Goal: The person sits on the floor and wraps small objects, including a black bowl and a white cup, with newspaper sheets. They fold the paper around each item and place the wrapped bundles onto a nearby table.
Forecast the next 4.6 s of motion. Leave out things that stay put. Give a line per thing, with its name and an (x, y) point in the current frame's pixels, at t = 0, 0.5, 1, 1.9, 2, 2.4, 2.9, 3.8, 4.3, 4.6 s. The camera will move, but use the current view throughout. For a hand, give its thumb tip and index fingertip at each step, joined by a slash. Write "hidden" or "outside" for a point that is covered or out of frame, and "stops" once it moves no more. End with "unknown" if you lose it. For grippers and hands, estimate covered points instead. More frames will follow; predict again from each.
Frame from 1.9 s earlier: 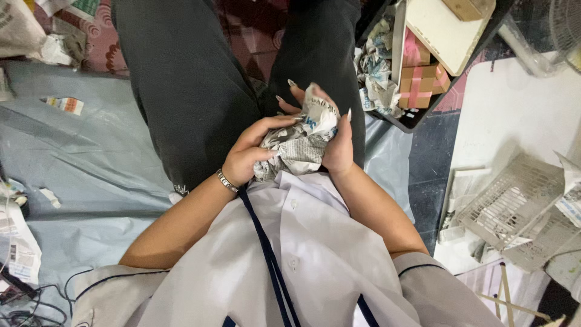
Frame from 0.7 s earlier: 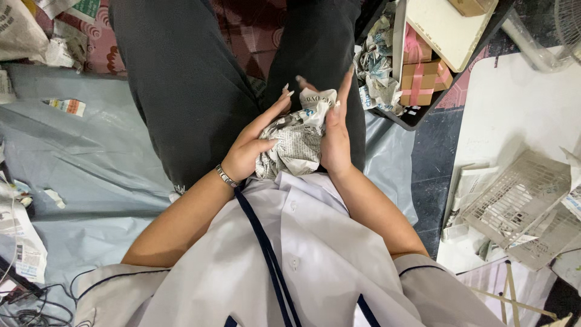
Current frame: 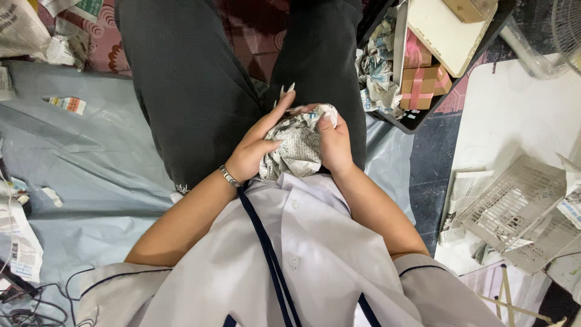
round newspaper-wrapped bundle: (298, 144) (335, 106) (324, 129) (311, 146) (308, 146) (300, 142) (299, 133) (317, 133) (326, 133) (316, 133)
left hand: (277, 143)/(290, 96) (324, 176)/(343, 150) (330, 163)/(314, 162) (291, 111)/(297, 126) (293, 109)/(299, 125) (292, 105)/(296, 123) (268, 93)/(297, 79) (313, 137)/(309, 99) (314, 143)/(328, 115) (313, 166)/(326, 113)
right hand: (324, 116)/(305, 111) (385, 89)/(359, 84) (376, 104)/(346, 98) (339, 125)/(334, 117) (339, 125)/(336, 117) (300, 178)/(309, 119) (301, 147)/(293, 126) (294, 159)/(305, 113) (356, 157)/(393, 97) (331, 156)/(333, 119)

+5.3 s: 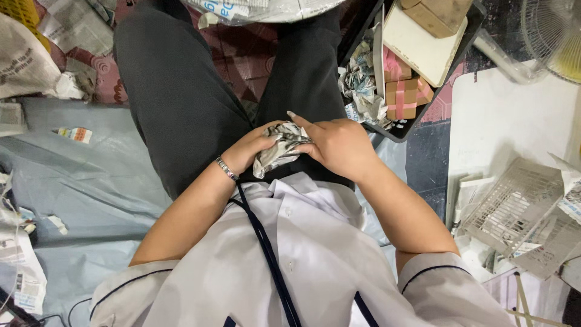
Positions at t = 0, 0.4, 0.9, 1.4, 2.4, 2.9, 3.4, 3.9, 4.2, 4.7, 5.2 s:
round newspaper-wrapped bundle: (282, 148) (283, 149) (284, 154) (285, 155) (300, 146) (308, 140) (472, 12) outside outside outside outside
left hand: (277, 137)/(293, 126) (277, 123)/(292, 136) (276, 133)/(292, 142) (275, 126)/(297, 141) (292, 122)/(288, 118) (302, 117)/(300, 96) (263, 63)/(284, 65) (316, 91)/(316, 93) (330, 93)/(336, 97) (338, 119)/(353, 115) (335, 115)/(348, 111)
right hand: (296, 151)/(295, 117) (297, 151)/(286, 111) (297, 156)/(280, 130) (300, 158)/(279, 135) (316, 132)/(310, 124) (319, 126)/(312, 118) (494, 9)/outside outside outside outside outside

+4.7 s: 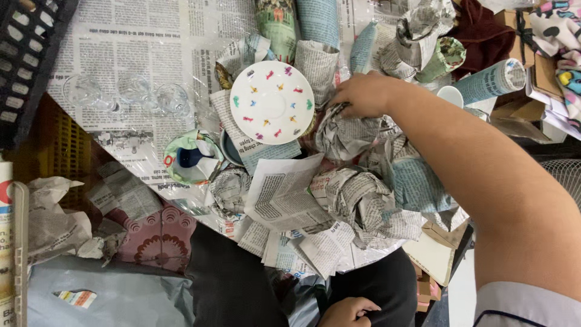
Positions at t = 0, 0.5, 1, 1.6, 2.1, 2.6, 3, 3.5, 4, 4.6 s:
torn newspaper sheet with blue headline: (125, 195) (125, 195) (125, 195) (125, 195) (125, 195) (110, 174) (170, 238) outside outside outside
left hand: (369, 318)/(379, 309) (367, 317)/(377, 308) (368, 306)/(370, 298) (271, 279)/(266, 286) (169, 226)/(152, 211) (156, 201)/(138, 188) (163, 266)/(154, 260) outside outside outside
right hand: (344, 117)/(328, 103) (347, 118)/(333, 80) (443, 124)/(453, 99) (385, 300)/(394, 289) (366, 278)/(376, 268) (369, 278)/(376, 269) (371, 274)/(377, 265) outside outside outside

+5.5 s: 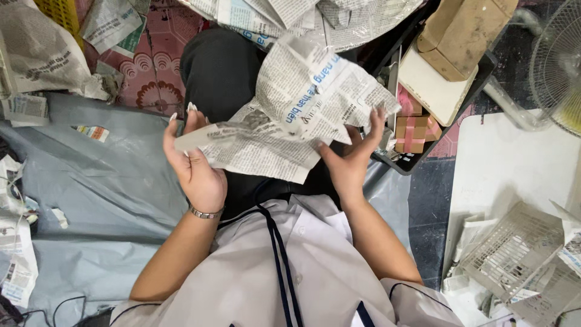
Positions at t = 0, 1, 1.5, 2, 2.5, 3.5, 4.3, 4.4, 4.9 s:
torn newspaper sheet with blue headline: (295, 114) (266, 127) (280, 162) (281, 167) (289, 117) (325, 104) (316, 88) stops
left hand: (196, 143)/(174, 120) (292, 163)/(282, 135) (280, 167)/(264, 177) (187, 122)/(194, 121) (303, 159)/(310, 140) (342, 182)/(361, 140) (347, 153)/(360, 140) stops
right hand: (318, 146)/(372, 111) (313, 167)/(313, 162) (334, 163)/(334, 159) (380, 136)/(377, 134) (365, 138)/(369, 134) outside outside outside outside

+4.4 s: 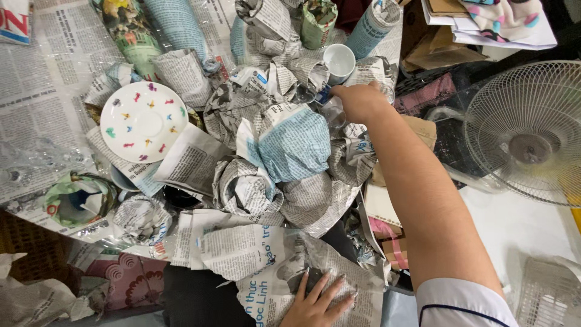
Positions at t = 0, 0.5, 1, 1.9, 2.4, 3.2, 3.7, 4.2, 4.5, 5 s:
torn newspaper sheet with blue headline: (295, 277) (298, 277) (311, 269) (293, 275) (291, 277) (310, 261) (300, 256) (295, 269) stops
glossy black bowl: (184, 197) (184, 197) (184, 197) (191, 180) (183, 190) (280, 300) (316, 283) (316, 292) (323, 289) (308, 282)
left hand: (345, 318)/(351, 297) (347, 321)/(353, 296) outside/(354, 284) (357, 325)/(357, 283) outside/(358, 280) outside/(346, 313) outside/(335, 325) outside/(318, 296) outside/(320, 313) (315, 311)/(303, 276)
right hand: (340, 123)/(332, 95) (352, 123)/(337, 104) (352, 93)/(352, 71) (211, 199)/(198, 185) (198, 203)/(195, 196) (316, 321)/(302, 313) (334, 320)/(326, 309) outside (343, 312)/(343, 306) (315, 284)/(322, 276)

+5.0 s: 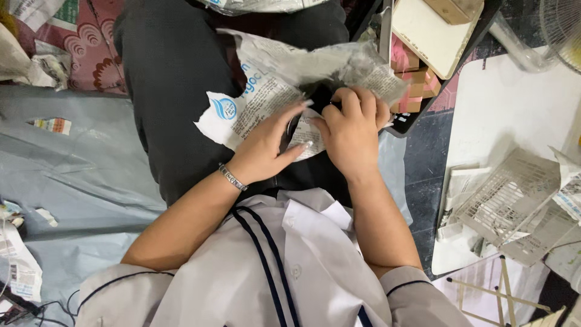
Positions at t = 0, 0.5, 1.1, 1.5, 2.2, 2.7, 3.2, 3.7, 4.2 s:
torn newspaper sheet with blue headline: (295, 91) (297, 93) (284, 70) (284, 69) (292, 82) (302, 71) (297, 72) (292, 75) (320, 81)
glossy black bowl: (307, 111) (310, 102) (305, 95) hidden hidden hidden hidden hidden hidden
left hand: (305, 148)/(302, 105) (302, 141)/(315, 121) (298, 141)/(311, 118) (298, 138)/(297, 129) (260, 143)/(267, 137) (299, 134)/(295, 132) (261, 119)/(230, 100) (303, 119)/(294, 99) (306, 131)/(318, 96)
right hand: (313, 121)/(325, 112) (357, 147)/(390, 139) (322, 128)/(336, 103) (293, 162)/(305, 109) (316, 152)/(304, 128) (293, 163)/(305, 133) (308, 134)/(308, 128) (303, 135)/(354, 94) (308, 141)/(332, 109)

